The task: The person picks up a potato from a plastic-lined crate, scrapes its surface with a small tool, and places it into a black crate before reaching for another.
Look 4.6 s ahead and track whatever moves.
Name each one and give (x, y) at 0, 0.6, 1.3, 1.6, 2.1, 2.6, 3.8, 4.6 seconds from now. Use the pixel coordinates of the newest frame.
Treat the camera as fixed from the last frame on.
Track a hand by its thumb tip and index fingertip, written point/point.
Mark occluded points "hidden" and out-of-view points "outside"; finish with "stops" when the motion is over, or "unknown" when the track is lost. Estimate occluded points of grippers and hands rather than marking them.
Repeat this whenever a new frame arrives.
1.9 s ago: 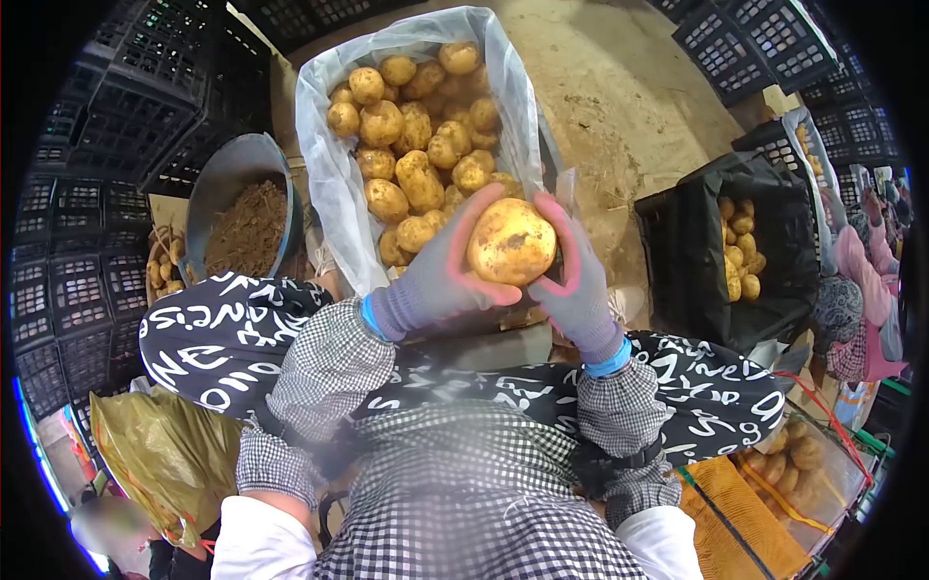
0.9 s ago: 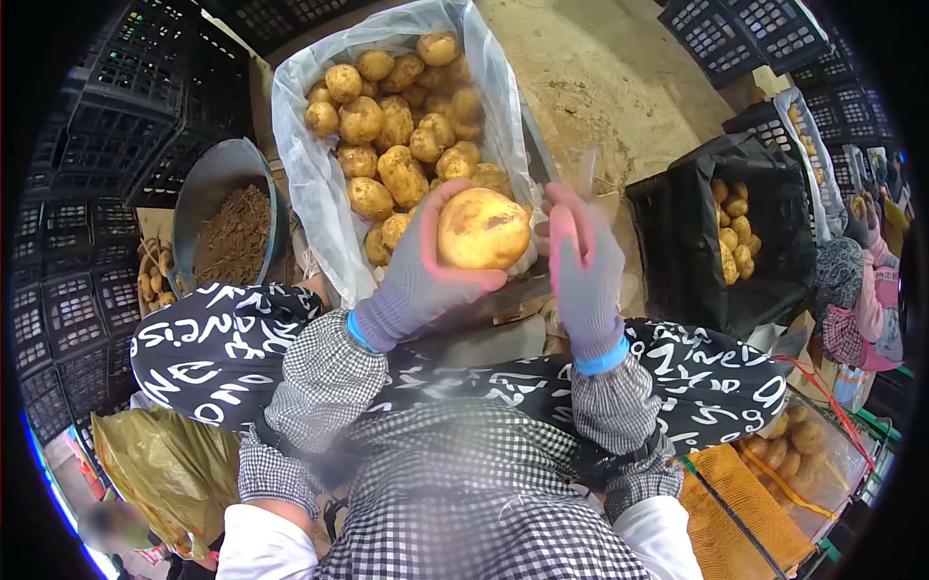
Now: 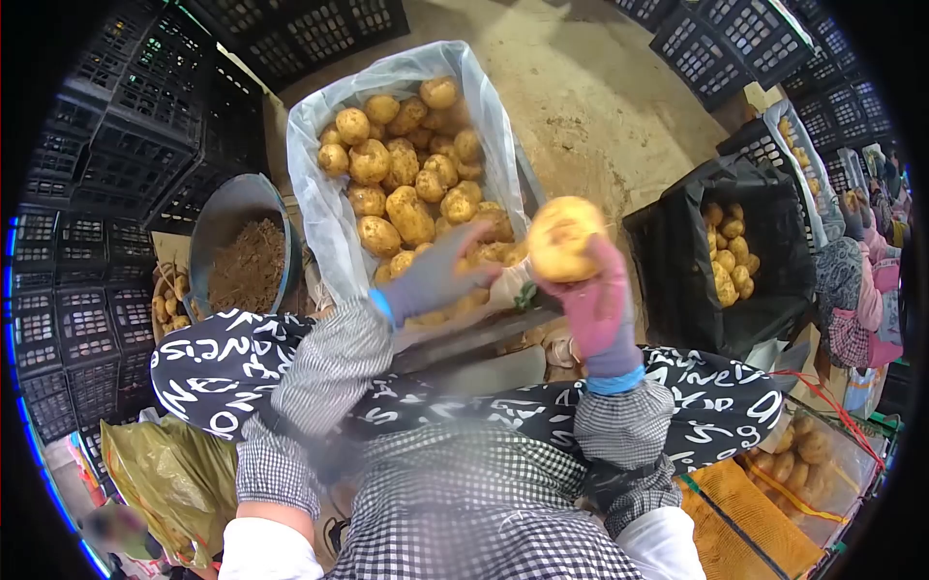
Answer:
large round potato: (566, 239) (803, 321) (801, 283) (835, 290) hidden hidden hidden hidden
small scraper with green string: (528, 290) (827, 358) hidden hidden hidden (764, 219) (525, 254) (497, 274)
yellow potato: hidden hidden hidden hidden hidden (412, 265) (492, 271) (479, 276)
left hand: (492, 278)/(483, 220) (435, 201)/(431, 169) (123, 325)/(106, 308) (126, 249)/(132, 220) (379, 195)/(390, 180) (415, 278)/(423, 253) (474, 264)/(489, 237) (459, 256)/(485, 249)
right hand: (598, 237)/(566, 220) (823, 350)/(815, 311) (823, 300)/(803, 262) (851, 336)/(847, 285) unknown

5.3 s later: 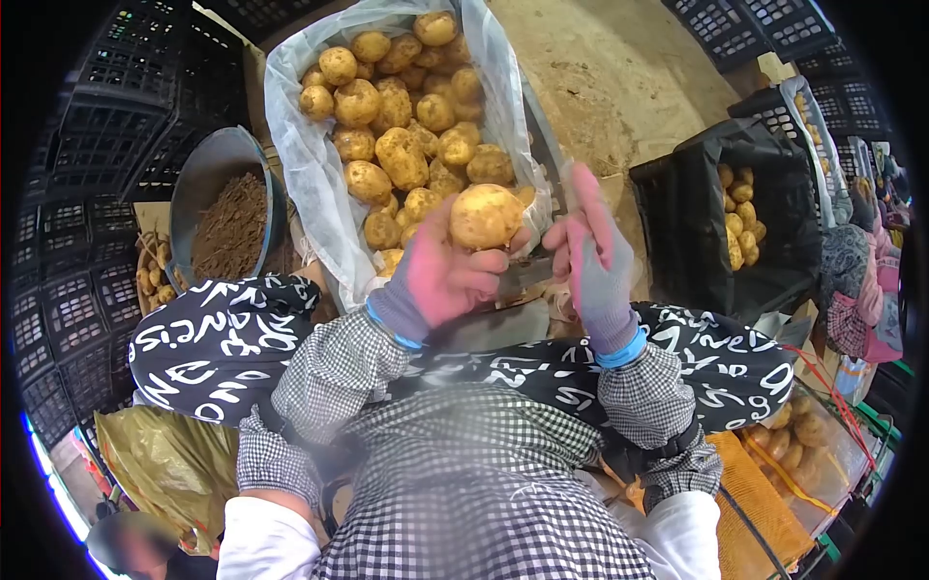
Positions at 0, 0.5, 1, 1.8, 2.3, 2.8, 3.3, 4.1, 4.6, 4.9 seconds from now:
small scraper with green string: (570, 196) (576, 180) (587, 173) (490, 217) (742, 214) (650, 195) (576, 192) (566, 189) (574, 184) (586, 182)
yellow potato: (486, 217) (529, 222) (531, 227) (536, 226) hidden hidden hidden hidden hidden hidden
large oval potato: (367, 181) (367, 181) (367, 181) (367, 181) (369, 180) (380, 186) (521, 235) (514, 242) (511, 234) (516, 231)
left hand: (450, 192)/(505, 203) (529, 258)/(523, 183) (505, 224)/(513, 198) (540, 299)/(552, 270) (375, 199)/(375, 169) (381, 205)/(376, 161) (530, 264)/(532, 190) (493, 203)/(509, 196) (528, 280)/(511, 182) (509, 232)/(502, 179)
right hand: (565, 226)/(568, 180) (524, 263)/(547, 181) (519, 273)/(553, 180) (557, 266)/(507, 235) (769, 221)/(761, 200) (657, 204)/(641, 177) (526, 277)/(551, 196) (522, 287)/(537, 202) (514, 280)/(547, 190) (520, 276)/(552, 189)

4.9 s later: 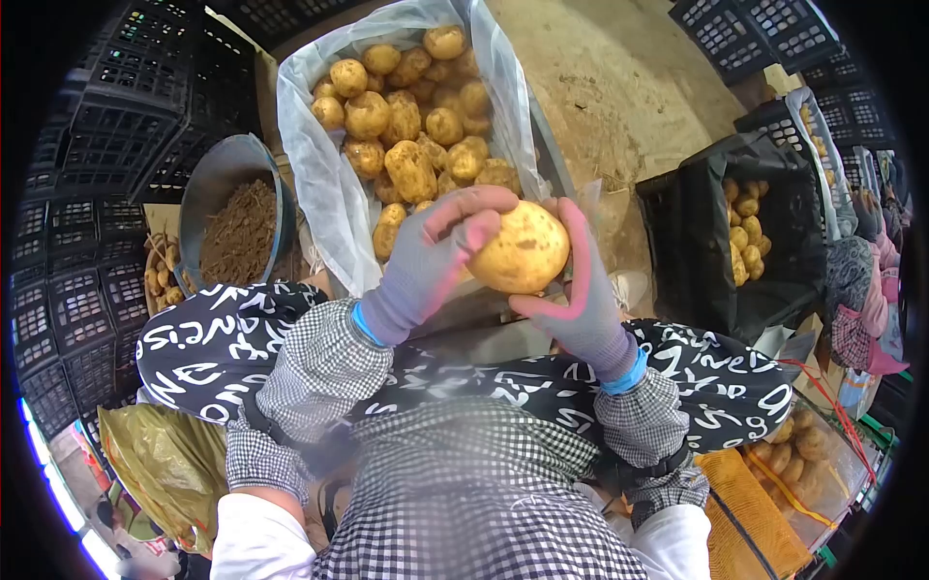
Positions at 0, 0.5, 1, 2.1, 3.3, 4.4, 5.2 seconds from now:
small scraper with green string: (588, 200) hidden hidden hidden hidden (580, 163) hidden
large oval potato: (518, 248) (514, 247) (504, 260) (513, 271) hidden (468, 232) (512, 224)
left hand: (510, 249)/(506, 197) (504, 234)/(514, 202) (518, 275)/(524, 200) (524, 322)/(506, 239) unknown
right hand: (521, 292)/(554, 207) (518, 306)/(552, 209) (562, 299)/(524, 232) (582, 252)/(529, 240) unknown

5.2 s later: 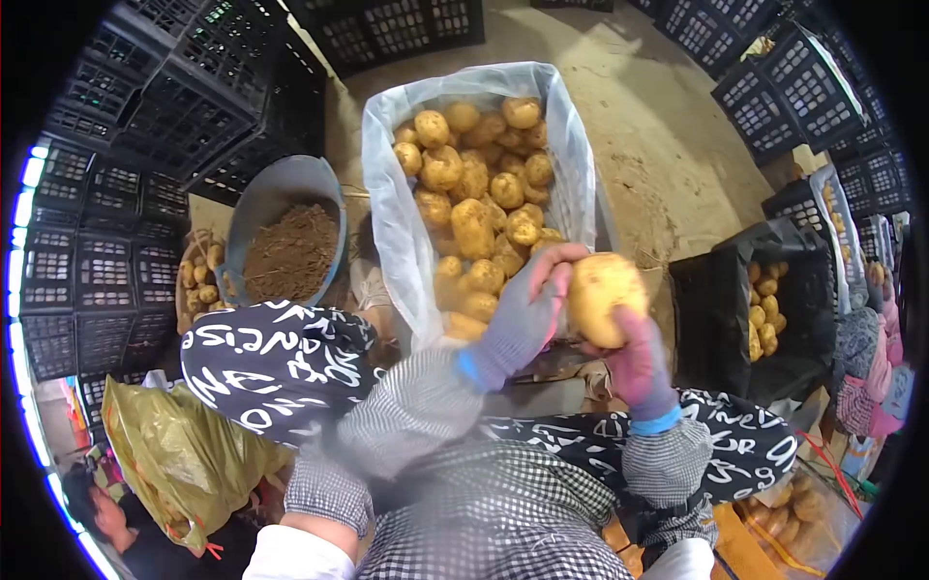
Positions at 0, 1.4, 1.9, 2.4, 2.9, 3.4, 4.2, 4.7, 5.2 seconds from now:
small scraper with green string: hidden (628, 273) (610, 291) (589, 269) (603, 258) (607, 287) (611, 256) hidden hidden
yellow potato: (431, 129) (569, 312) (539, 315) (535, 319) (521, 298) (537, 291) (562, 298) (569, 295) (746, 295)
left hand: (573, 265)/(566, 245) (567, 287)/(577, 287) (547, 301)/(547, 290) (566, 342)/(546, 292) (541, 293)/(537, 282) (553, 304)/(534, 261) (555, 299)/(562, 255) (563, 276)/(567, 259) (501, 206)/(498, 171)
right hand: (629, 304)/(608, 283) (576, 344)/(600, 284) (574, 305)/(563, 283) (571, 305)/(565, 287) (574, 302)/(578, 273) (574, 303)/(570, 271) (570, 326)/(596, 262) (606, 305)/(585, 271) (770, 334)/(754, 296)

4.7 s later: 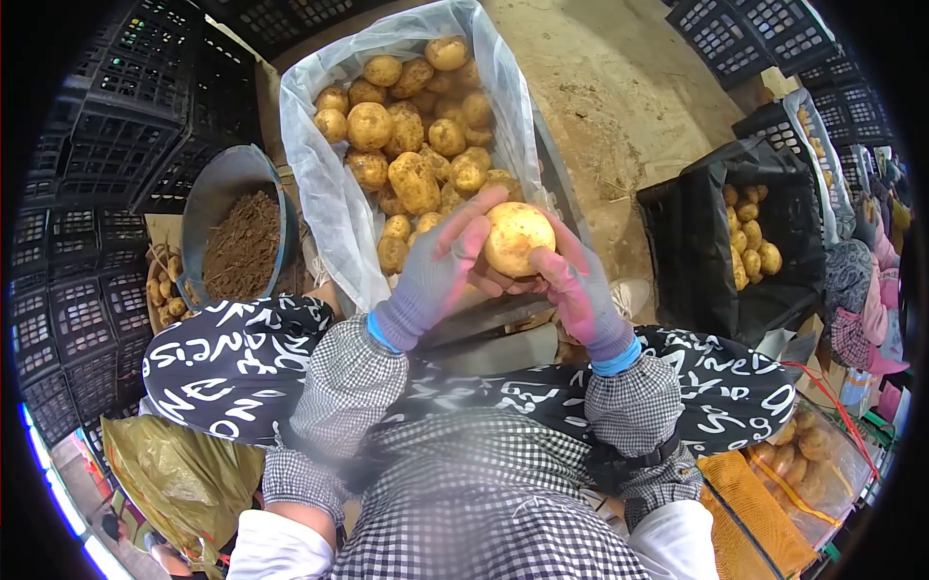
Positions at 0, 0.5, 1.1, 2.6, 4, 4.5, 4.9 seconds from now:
yellow potato: (518, 239) (725, 223) hidden hidden hidden hidden hidden
large oval potato: (369, 125) hidden hidden (508, 265) (515, 261) (528, 263) (512, 261)
left hand: (485, 221)/(499, 200) (431, 154)/(423, 118) (425, 168)/(430, 110) (512, 320)/(521, 228) (504, 275)/(500, 206) (495, 272)/(501, 218) (502, 268)/(510, 221)
right hand: (546, 248)/(524, 211) (757, 268)/(733, 223) unknown

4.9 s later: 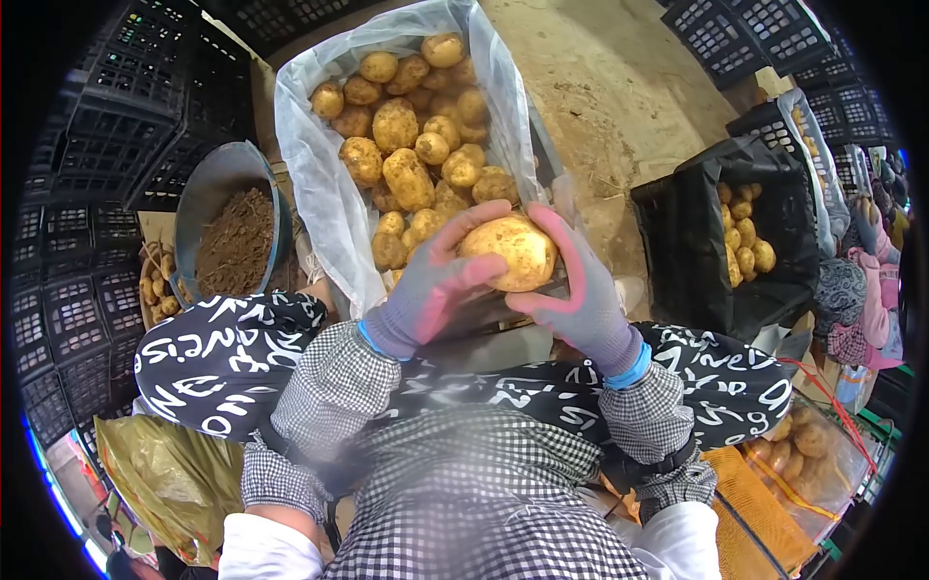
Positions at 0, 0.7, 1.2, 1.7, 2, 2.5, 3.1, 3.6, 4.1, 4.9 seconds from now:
small scraper with green string: (562, 199) (702, 233) (752, 251) (584, 230) (592, 196) (569, 215) (557, 207) (594, 231) (712, 229) (593, 244)
large oval potato: (508, 254) (551, 262) hidden hidden hidden hidden hidden hidden hidden hidden
small yellow potato: (377, 67) (377, 67) (383, 54) (559, 139) (616, 218) (578, 252) (517, 252) (625, 195) hidden hidden
mud-speckled potato: (327, 100) (327, 100) (327, 100) (327, 100) (327, 100) (327, 100) (327, 100) (327, 100) (320, 88) (553, 222)
left hand: (499, 258)/(506, 213) (503, 231)/(516, 216) (395, 69)/(364, 65) (529, 196)/(512, 130) (558, 268)/(554, 184) (533, 296)/(532, 217) (533, 274)/(523, 214) (489, 181)/(477, 168) (333, 104)/(329, 84) (542, 232)/(531, 174)
right hand: (522, 290)/(536, 216) (554, 282)/(564, 226) (767, 249)/(760, 228) (613, 203)/(581, 191) (596, 230)/(559, 212) (559, 266)/(545, 220) (510, 288)/(528, 213) (630, 217)/(625, 191) (735, 226)/(724, 202) (560, 265)/(566, 190)

